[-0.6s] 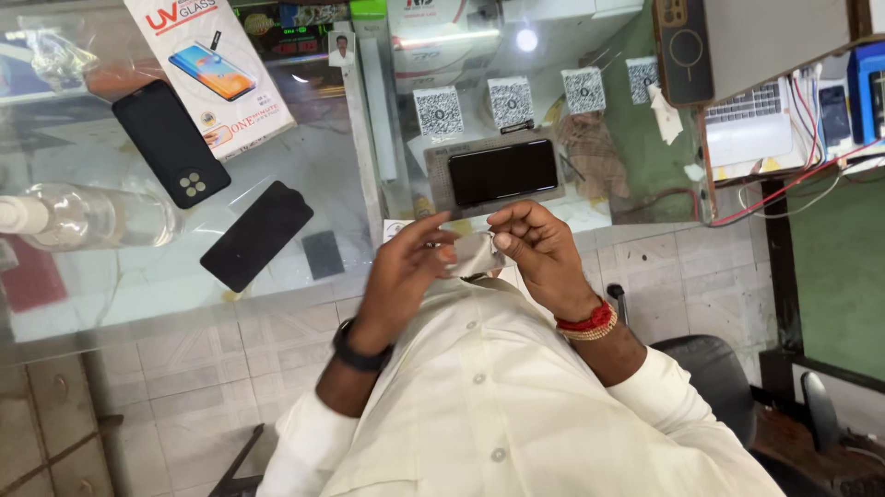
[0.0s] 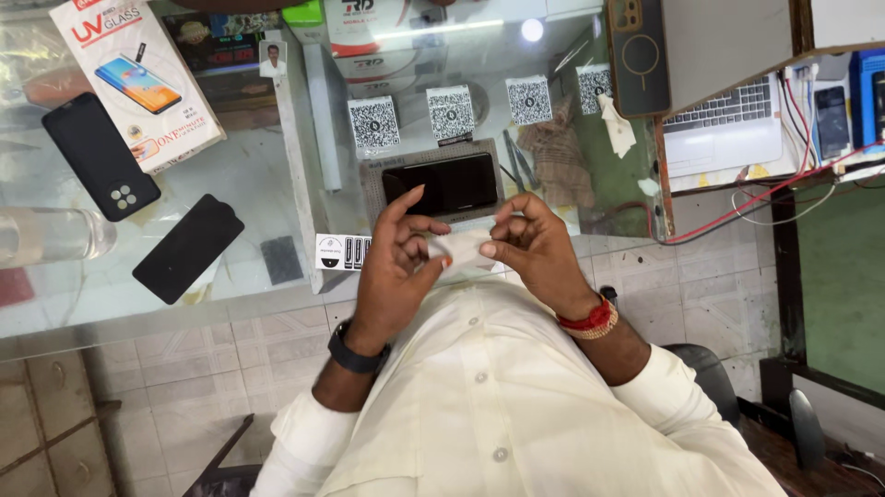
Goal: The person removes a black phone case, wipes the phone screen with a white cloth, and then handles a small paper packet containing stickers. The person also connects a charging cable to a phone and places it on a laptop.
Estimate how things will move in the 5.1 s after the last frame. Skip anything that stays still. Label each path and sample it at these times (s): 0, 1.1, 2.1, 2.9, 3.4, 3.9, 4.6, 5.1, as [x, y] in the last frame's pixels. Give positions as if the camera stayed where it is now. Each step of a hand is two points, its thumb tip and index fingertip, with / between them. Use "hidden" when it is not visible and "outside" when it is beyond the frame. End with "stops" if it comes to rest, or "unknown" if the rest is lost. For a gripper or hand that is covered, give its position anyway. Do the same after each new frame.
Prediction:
small white cloth: [463, 254] [386, 230] [463, 224] [496, 198] [500, 168] [510, 151] [385, 226] [371, 144]
clear plastic spray bottle: [48, 237] [48, 237] [48, 237] [48, 237] [48, 237] [48, 237] outside [169, 164]
left hand: [445, 259]/[425, 197] [400, 232]/[398, 213] [450, 231]/[459, 202] [379, 201]/[384, 197] outside outside [82, 236]/outside [220, 183]/[124, 133]
right hand: [484, 247]/[495, 220] [403, 235]/[403, 188] [489, 244]/[491, 234] [505, 199]/[504, 192] [509, 172]/[512, 166] [509, 156]/[506, 142] [388, 225]/[376, 212] [375, 147]/[367, 132]

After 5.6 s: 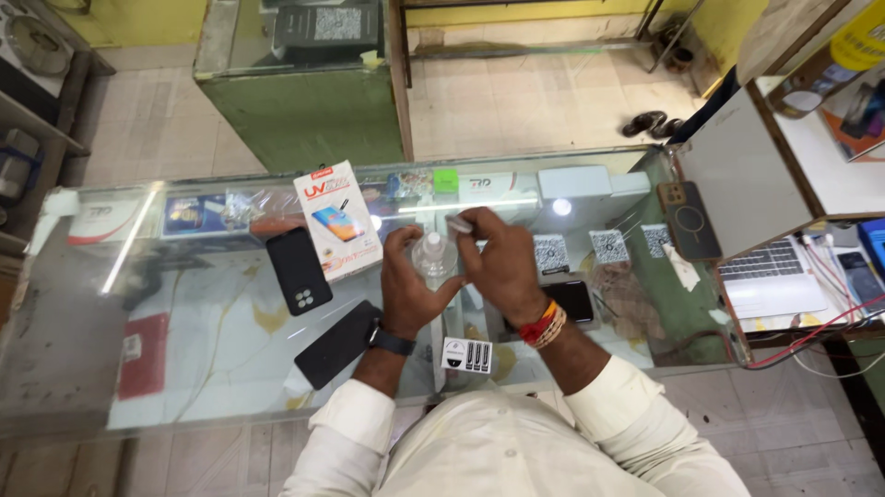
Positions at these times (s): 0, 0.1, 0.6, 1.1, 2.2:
small white cloth: [459, 225] [453, 231] [451, 231] [454, 228] [588, 322]
left hand: [467, 276]/[412, 228] [463, 276]/[417, 225] [473, 269]/[439, 234] [472, 268]/[440, 232] [503, 345]/[507, 299]
right hand: [461, 229]/[462, 218] [450, 236]/[449, 228] [451, 235]/[446, 232] [456, 231]/[451, 228] [584, 328]/[582, 315]

